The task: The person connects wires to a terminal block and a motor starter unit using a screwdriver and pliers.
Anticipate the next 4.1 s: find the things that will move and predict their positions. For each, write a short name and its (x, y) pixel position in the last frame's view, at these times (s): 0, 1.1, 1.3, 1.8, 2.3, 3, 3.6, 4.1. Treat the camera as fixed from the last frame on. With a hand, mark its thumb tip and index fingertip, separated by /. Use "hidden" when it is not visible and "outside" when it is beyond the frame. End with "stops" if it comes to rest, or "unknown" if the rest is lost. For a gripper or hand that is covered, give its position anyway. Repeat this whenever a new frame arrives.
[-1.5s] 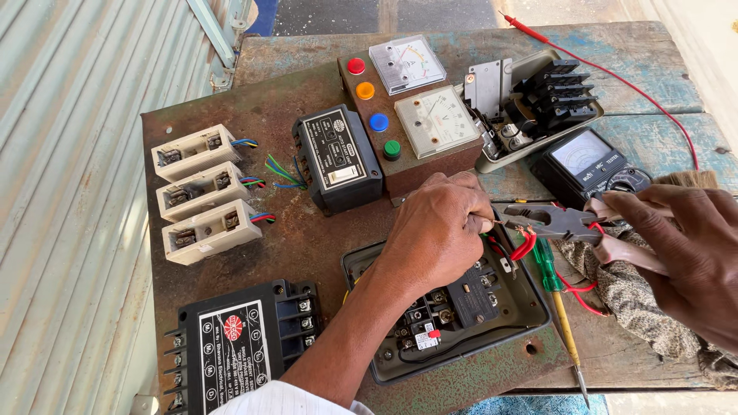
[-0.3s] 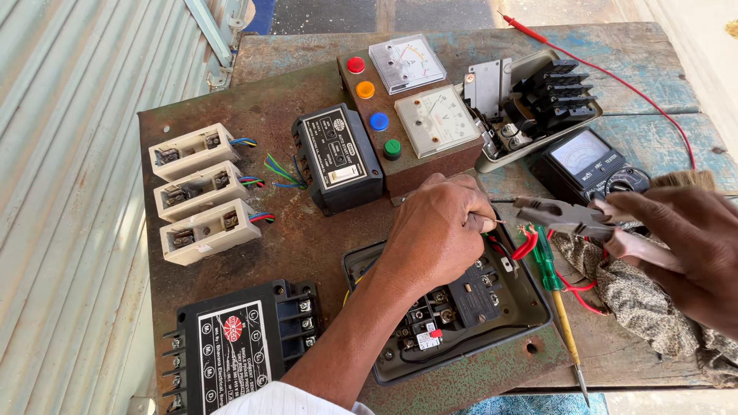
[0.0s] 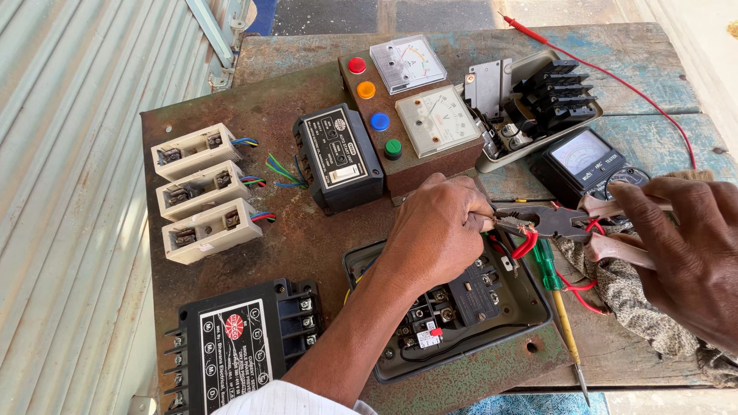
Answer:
pliers with pale pink handles: (586, 227) (591, 225) (588, 246) (606, 225) (595, 236) (606, 266) (584, 275) (592, 278)
thin wires with stripped copper ends: (484, 218) (486, 218) (486, 222) (489, 219) (488, 221) (490, 224) (474, 222) (391, 253)
left hand: (481, 218)/(489, 224) (490, 226)/(489, 225) (482, 227)/(485, 232) (483, 223)/(491, 227) (486, 223)/(491, 228) (489, 228)/(486, 227) (482, 219)/(493, 223) (387, 265)/(390, 270)
right hand: (622, 242)/(619, 186) (624, 226)/(638, 205) (635, 236)/(616, 208) (633, 253)/(623, 194) (630, 248)/(632, 213) (610, 304)/(616, 266) (575, 304)/(602, 269) (578, 295)/(602, 267)

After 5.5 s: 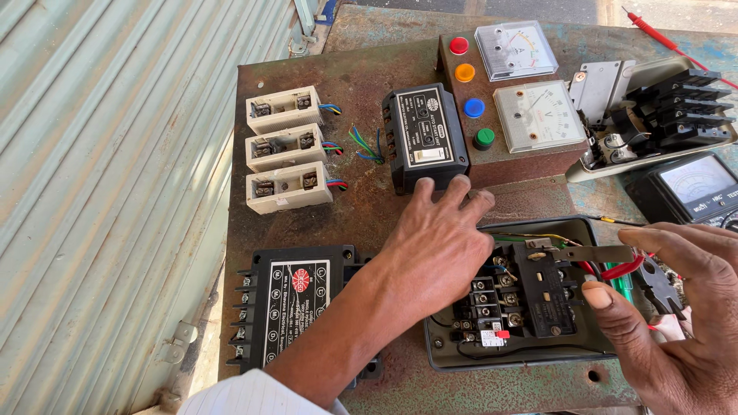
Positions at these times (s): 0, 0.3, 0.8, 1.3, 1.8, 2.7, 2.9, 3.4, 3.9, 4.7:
thin wires with stripped copper ends: (489, 236) (494, 234) (491, 236) (508, 226) (513, 217) stops
flat metal lever strip of the starter: (593, 254) (590, 252) (589, 249) (575, 253) stops
left hand: (460, 261)/(465, 257) (466, 257)/(468, 254) (472, 251)/(480, 243) (499, 216)/(495, 213) (518, 208)/(506, 208) (497, 219)/(513, 215) (504, 220)/(517, 200) (507, 213)/(516, 203) (507, 210)/(518, 206) (504, 211)/(516, 180)
right hand: (585, 287)/(635, 238) (588, 294)/(638, 247) (587, 298)/(637, 252) (619, 226)/(627, 191) (512, 234)/(500, 233) (543, 218)/(530, 212) (538, 217)/(524, 211) (542, 214)/(518, 206) (542, 224)/(520, 199) (526, 226)/(522, 203)

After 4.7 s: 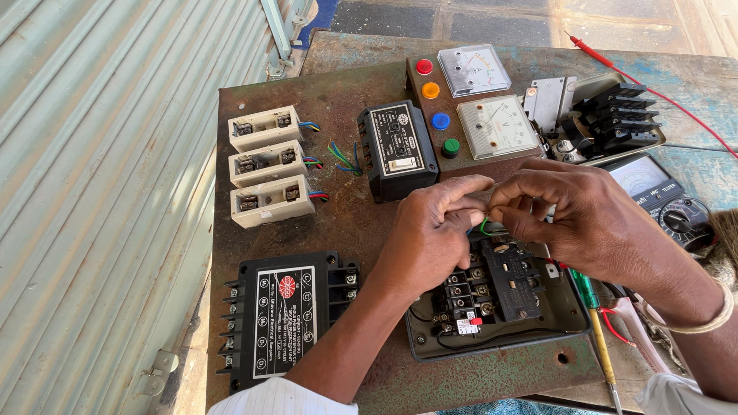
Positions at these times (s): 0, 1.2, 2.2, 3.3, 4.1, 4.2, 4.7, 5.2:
pliers with pale pink handles: (624, 305) (624, 305) (624, 305) (624, 305) (624, 305) (624, 305) (631, 295) (668, 281)
thin wires with stripped copper ends: (485, 220) (496, 219) (490, 215) (493, 215) (495, 210) (495, 208) (493, 207) (499, 209)
left hand: (476, 213)/(486, 185) (492, 221)/(493, 214) (487, 213)/(490, 207) (486, 216)/(494, 208) (495, 213)/(495, 214) (494, 213)/(492, 213) (493, 208)/(492, 208) (500, 213)/(500, 209)
right hand: (496, 226)/(492, 205) (507, 216)/(505, 218) (524, 228)/(509, 193) (528, 230)/(516, 197) (604, 247)/(613, 235) (613, 286)/(631, 270) (626, 330)/(661, 291) (688, 341)/(669, 285)

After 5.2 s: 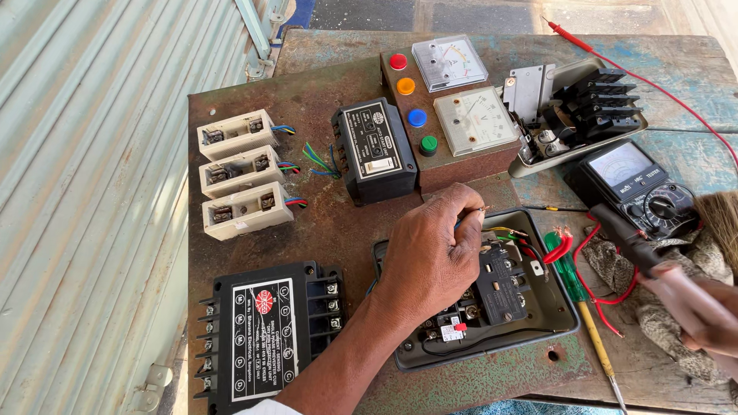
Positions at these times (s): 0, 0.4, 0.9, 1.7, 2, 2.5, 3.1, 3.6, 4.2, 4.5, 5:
pliers with pale pink handles: (657, 271) (687, 239) (591, 202) (609, 211) (593, 201) (587, 206) (587, 231) (584, 201) (587, 226) (600, 222) (581, 206)
thin wires with stripped copper ends: (479, 212) (487, 216) (484, 216) (485, 218) (482, 218) (480, 220) (482, 228) (479, 219) stops
left hand: (479, 216)/(480, 213) (480, 217)/(482, 213) (479, 219)/(483, 212) (468, 226)/(480, 215) (468, 225)/(475, 214) (468, 225)/(476, 216) (467, 232)/(476, 224) (467, 224)/(474, 215) stops
right hand: (679, 328)/(659, 272) (656, 298)/(637, 246) (601, 222)/(602, 153) (616, 248)/(591, 203) (605, 222)/(607, 160) (597, 212)/(609, 145) (613, 263)/(615, 259) (592, 212)/(597, 153) (594, 241)/(609, 229) (596, 251)/(574, 204) (595, 217)/(607, 161)

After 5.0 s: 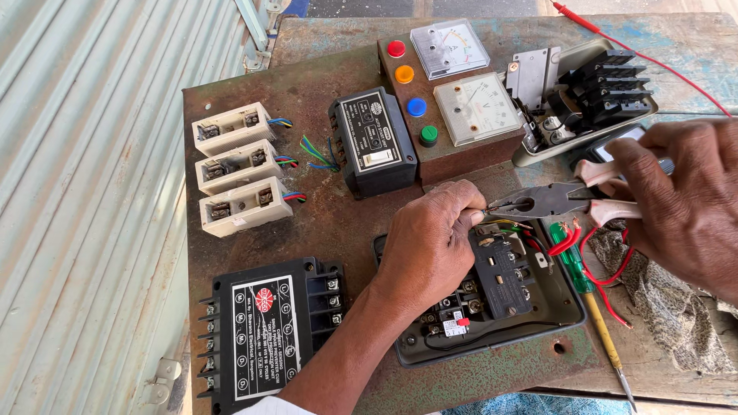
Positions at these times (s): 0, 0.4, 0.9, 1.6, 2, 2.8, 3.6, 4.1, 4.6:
pliers with pale pink handles: (588, 195) (597, 226) (589, 190) (589, 215) (598, 187) (588, 229) (616, 267) stops
thin wires with stripped copper ends: (484, 212) (487, 216) (483, 210) (480, 215) (482, 210) (479, 217) (475, 216) (468, 218) (462, 223)
left hand: (470, 218)/(482, 204) (469, 221)/(475, 214) (467, 215)/(478, 205) (465, 219)/(469, 212) (469, 214)/(475, 206) (464, 222)/(472, 214) (468, 216)/(475, 207) (456, 216)/(467, 204) (452, 214)/(464, 209)
right hand: (603, 206)/(615, 147) (610, 253)/(609, 246) (597, 201)/(606, 137) (615, 251)/(639, 250) (615, 198)/(612, 136) (613, 262)/(621, 263) (614, 228)/(611, 228) (483, 223)/(471, 202) (477, 248)/(482, 220)

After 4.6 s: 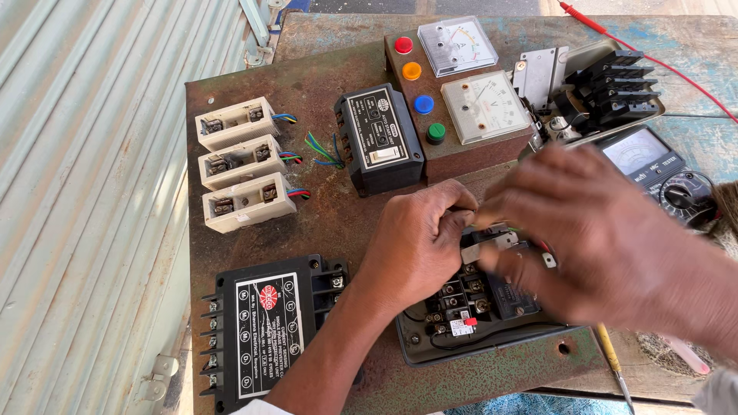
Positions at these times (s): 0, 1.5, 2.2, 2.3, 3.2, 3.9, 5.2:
green-handled screwdriver with yellow shaft: (607, 344) (607, 344) (602, 312) (599, 312) (699, 323) (584, 231) (597, 212)
thin wires with stripped copper ends: (470, 222) (460, 240) (449, 245) (446, 245) (445, 246) (467, 240) hidden
left hand: (461, 213)/(473, 208) (442, 254)/(452, 250) (452, 257)/(453, 252) (450, 257)/(450, 251) (449, 261)/(450, 256) (485, 252)/(483, 239) (500, 251)/(511, 224)
right hand: (488, 248)/(493, 220) (624, 334)/(629, 303) (592, 314)/(597, 287) (593, 317)/(596, 285) outside (698, 48)/(547, 177) (663, 22)/(534, 174)

